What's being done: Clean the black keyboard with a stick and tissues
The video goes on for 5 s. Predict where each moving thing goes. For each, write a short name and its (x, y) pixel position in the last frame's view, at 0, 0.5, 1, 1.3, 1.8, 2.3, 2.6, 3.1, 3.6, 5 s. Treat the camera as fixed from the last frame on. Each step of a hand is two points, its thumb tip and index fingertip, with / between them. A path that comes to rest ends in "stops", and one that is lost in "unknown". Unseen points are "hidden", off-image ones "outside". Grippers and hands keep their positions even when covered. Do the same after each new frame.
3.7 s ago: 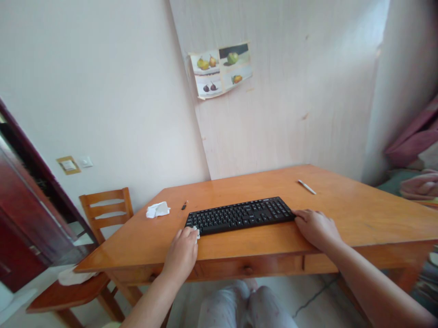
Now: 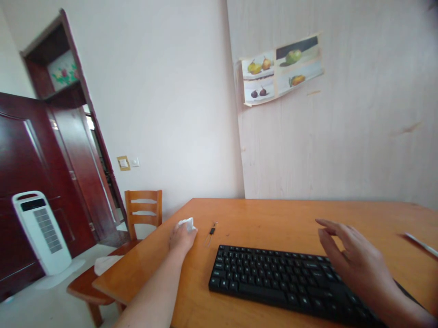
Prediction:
white tissue: (185, 224) (198, 219) (251, 243) (266, 256) (264, 262) (211, 272) (225, 265) (233, 252) (244, 248) (282, 260)
left hand: (195, 229)/(189, 224) (193, 219)/(196, 217) (251, 241)/(257, 233) (280, 280)/(283, 265) (223, 240)/(230, 239) (213, 235)/(225, 233) (211, 235)/(222, 231) (214, 236)/(224, 236) (241, 250)/(243, 236) (168, 238)/(170, 243)
right hand: (320, 236)/(317, 224) (319, 236)/(316, 222) (275, 253)/(273, 224) (273, 248)/(265, 236) (267, 262)/(269, 246) (219, 267)/(222, 248) (236, 264)/(235, 249) (243, 241)/(239, 239) (259, 225)/(251, 222) (285, 238)/(280, 234)

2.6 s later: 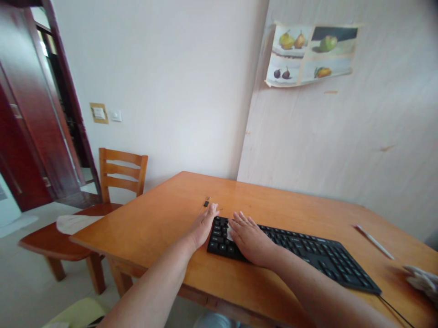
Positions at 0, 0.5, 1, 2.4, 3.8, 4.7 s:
white tissue: (230, 231) (245, 220) (267, 211) (282, 225) (215, 223) (256, 229)
left hand: (211, 205)/(217, 205) (214, 207)/(220, 209) (248, 220)/(245, 209) (162, 203)/(163, 208) (202, 200)/(213, 201) (222, 206)/(227, 211)
right hand: (232, 233)/(229, 221) (244, 214)/(237, 212) (268, 201)/(260, 197) (282, 216)/(277, 212) (214, 223)/(213, 215) (257, 234)/(253, 222)

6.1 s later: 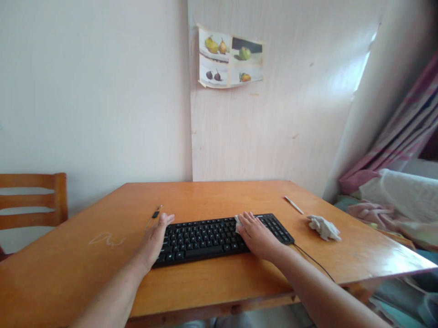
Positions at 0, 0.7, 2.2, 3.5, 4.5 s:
white tissue: (239, 224) (176, 246) (250, 244) (260, 217) (236, 240)
left hand: (165, 214)/(175, 217) (152, 214)/(172, 214) (177, 220)/(180, 220) (176, 220)/(178, 220) (165, 216)/(177, 218)
right hand: (239, 228)/(239, 217) (174, 252)/(177, 236) (260, 258)/(247, 239) (261, 217)/(258, 212) (239, 248)/(233, 233)

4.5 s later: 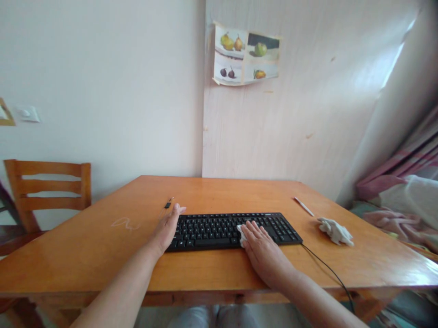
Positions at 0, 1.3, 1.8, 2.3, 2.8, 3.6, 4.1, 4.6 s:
white tissue: (242, 234) (185, 225) (232, 218) (264, 214) (278, 222) (270, 241) (246, 242) (229, 233)
left hand: (177, 206)/(187, 209) (173, 206)/(180, 203) (179, 207)/(183, 206) (180, 208)/(183, 206) (181, 207)/(184, 206) (183, 207)/(183, 204) (245, 228)/(246, 222) (239, 233)/(234, 232)
right hand: (245, 242)/(240, 228) (186, 230)/(186, 219) (234, 222)/(231, 212) (267, 217)/(264, 210) (283, 226)/(280, 219) (278, 223)/(266, 223) (254, 226)/(246, 222) (238, 257)/(229, 233)

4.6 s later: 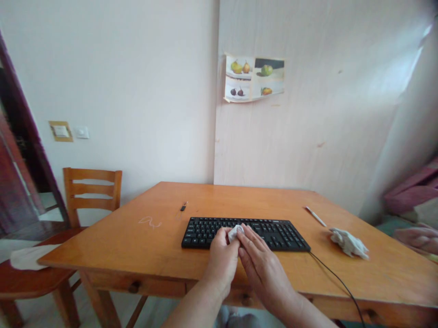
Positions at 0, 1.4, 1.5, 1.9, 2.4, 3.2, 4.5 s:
white tissue: (235, 233) (199, 217) stops
left hand: (244, 233)/(240, 233) (178, 195)/(193, 201) (178, 196)/(194, 202) (180, 196)/(198, 202) stops
right hand: (243, 254)/(236, 233) (194, 215)/(194, 217) (193, 216)/(192, 219) (193, 219)/(194, 221) stops

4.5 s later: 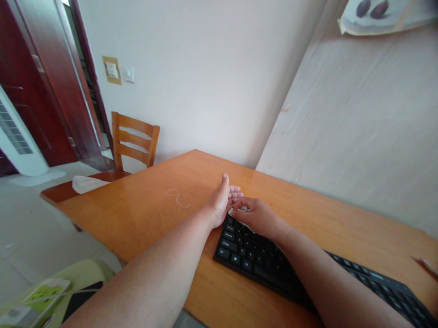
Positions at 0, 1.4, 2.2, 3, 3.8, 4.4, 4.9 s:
white tissue: (240, 216) (254, 217) (256, 222) (256, 223) (251, 221) (260, 224) (259, 222)
left hand: (223, 175)/(241, 189) (224, 174)/(240, 190) (226, 175)/(241, 190) (228, 176)/(241, 191) (228, 177)/(241, 191) (230, 177)/(241, 191) (232, 178)/(242, 191)
right hand: (234, 214)/(235, 216) (248, 212)/(247, 211) (246, 222)/(247, 218) (245, 221)/(247, 217) (244, 220)/(246, 216) (252, 221)/(251, 220) (252, 220)/(253, 219)

